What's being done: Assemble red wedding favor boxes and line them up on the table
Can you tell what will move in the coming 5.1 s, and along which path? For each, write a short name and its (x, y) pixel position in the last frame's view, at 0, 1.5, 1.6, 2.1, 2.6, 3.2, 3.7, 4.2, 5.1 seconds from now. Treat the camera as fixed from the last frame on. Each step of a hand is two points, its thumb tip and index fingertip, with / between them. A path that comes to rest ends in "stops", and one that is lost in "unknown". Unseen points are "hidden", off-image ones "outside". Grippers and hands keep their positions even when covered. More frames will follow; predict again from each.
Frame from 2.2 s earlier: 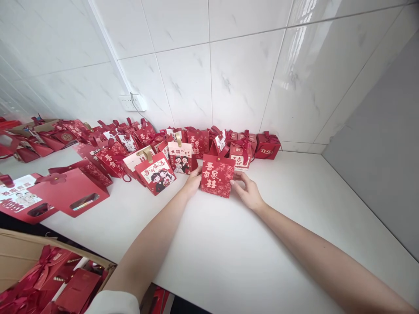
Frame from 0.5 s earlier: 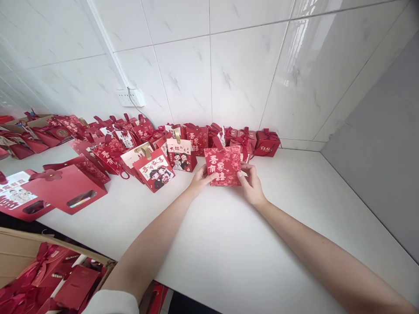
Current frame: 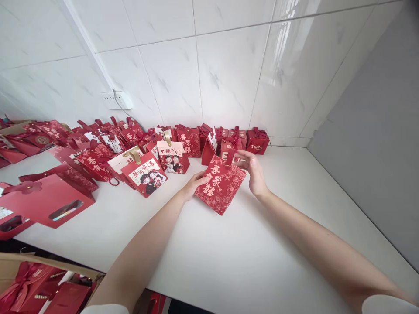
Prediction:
red floral triangular favor box: (220, 184) (236, 197) (236, 198) (236, 197) (235, 197) (237, 197) (239, 197) (238, 195) (217, 175)
left hand: (210, 178)/(214, 174) (238, 188)/(230, 187) (240, 186)/(227, 190) (234, 184)/(231, 186) (233, 182)/(234, 186) (243, 187)/(240, 183) (244, 182)/(225, 192) (240, 178)/(227, 186) (212, 188)/(210, 172)
right hand: (250, 159)/(239, 154) (244, 176)/(243, 181) (245, 178)/(245, 184) (245, 182)/(242, 183) (244, 180)/(241, 183) (253, 176)/(243, 180) (240, 172)/(235, 171) (243, 166)/(242, 171) (225, 181)/(224, 172)

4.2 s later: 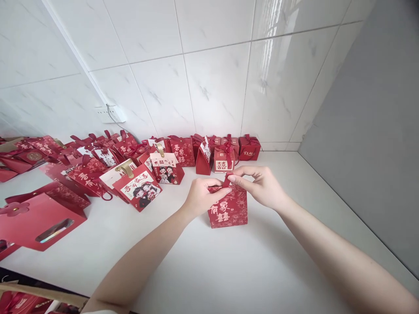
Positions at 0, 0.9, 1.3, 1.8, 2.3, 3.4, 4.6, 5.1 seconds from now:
red floral triangular favor box: (228, 207) (210, 184) (189, 167) (201, 177) (208, 184) (210, 181) (214, 183) (207, 172)
left hand: (231, 188)/(218, 197) (206, 198)/(203, 182) (177, 175)/(185, 171) (187, 178)/(191, 173) unknown
right hand: (231, 177)/(231, 182) (219, 191)/(217, 181) (230, 179)/(224, 180) (233, 177)/(227, 180) (220, 193)/(220, 192) (221, 187)/(219, 190) (226, 191)/(221, 185) (224, 194)/(223, 179)

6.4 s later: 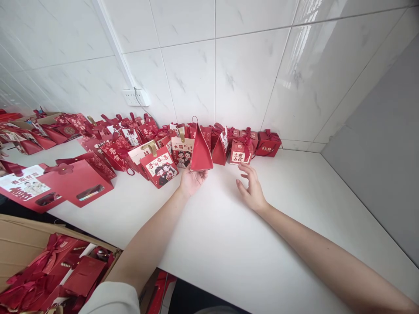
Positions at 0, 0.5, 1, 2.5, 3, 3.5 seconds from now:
red floral triangular favor box: (201, 152) (221, 172) (218, 171) (193, 166) hidden hidden
left hand: (195, 161)/(204, 161) (215, 182)/(212, 163) (225, 156)/(222, 147) (187, 155)/(177, 155) unknown
right hand: (239, 180)/(238, 168) (240, 177)/(234, 180) (250, 169)/(243, 179) (245, 175)/(242, 185) (244, 179)/(243, 188) (243, 180)/(242, 189)

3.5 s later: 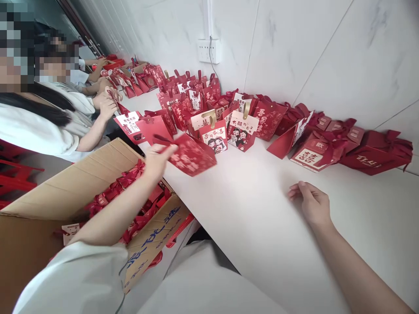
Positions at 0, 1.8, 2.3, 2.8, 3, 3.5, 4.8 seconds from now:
red favor box with ribbon bow and cord handle: (316, 151) (316, 151) (316, 151) (316, 151) (316, 151) (313, 145) (301, 180)
right hand: (299, 182)/(291, 189) (296, 186)/(290, 192) (295, 183)/(289, 191) (302, 175)/(301, 175) (330, 152)/(333, 147) (322, 144)/(330, 133) (335, 167)/(332, 171)

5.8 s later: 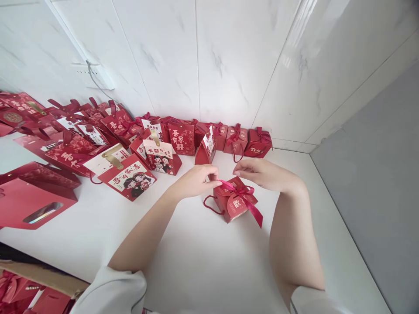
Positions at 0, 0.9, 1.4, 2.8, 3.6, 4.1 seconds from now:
red favor box with ribbon bow and cord handle: (234, 201) (215, 191) (214, 191) (216, 192) (217, 191) (220, 196)
left hand: (221, 182)/(215, 184) (206, 173)/(211, 170) (210, 182)/(216, 177) (222, 184)/(217, 182) (224, 183)/(216, 181) (223, 203)/(221, 184)
right hand: (238, 172)/(239, 179) (222, 181)/(210, 184) (216, 181)/(224, 187) (230, 183)/(236, 192) (230, 208)/(233, 222) (239, 181)/(239, 187)

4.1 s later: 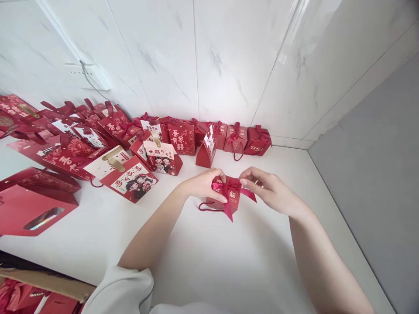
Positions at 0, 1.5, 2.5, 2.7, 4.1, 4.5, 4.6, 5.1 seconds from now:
red favor box with ribbon bow and cord handle: (224, 194) (218, 194) (219, 189) (219, 189) (220, 185) (221, 186) (221, 186) (222, 179)
left hand: (227, 201)/(224, 183) (215, 177)/(210, 176) (221, 180)/(220, 177) (222, 182)/(219, 177) (222, 182)/(219, 175) (223, 181)/(219, 175) (223, 181)/(219, 174) (213, 160)/(211, 159)
right hand: (243, 179)/(242, 185) (237, 175)/(236, 177) (212, 206)/(213, 213) (213, 204)/(217, 215) (227, 204)/(228, 211) unknown

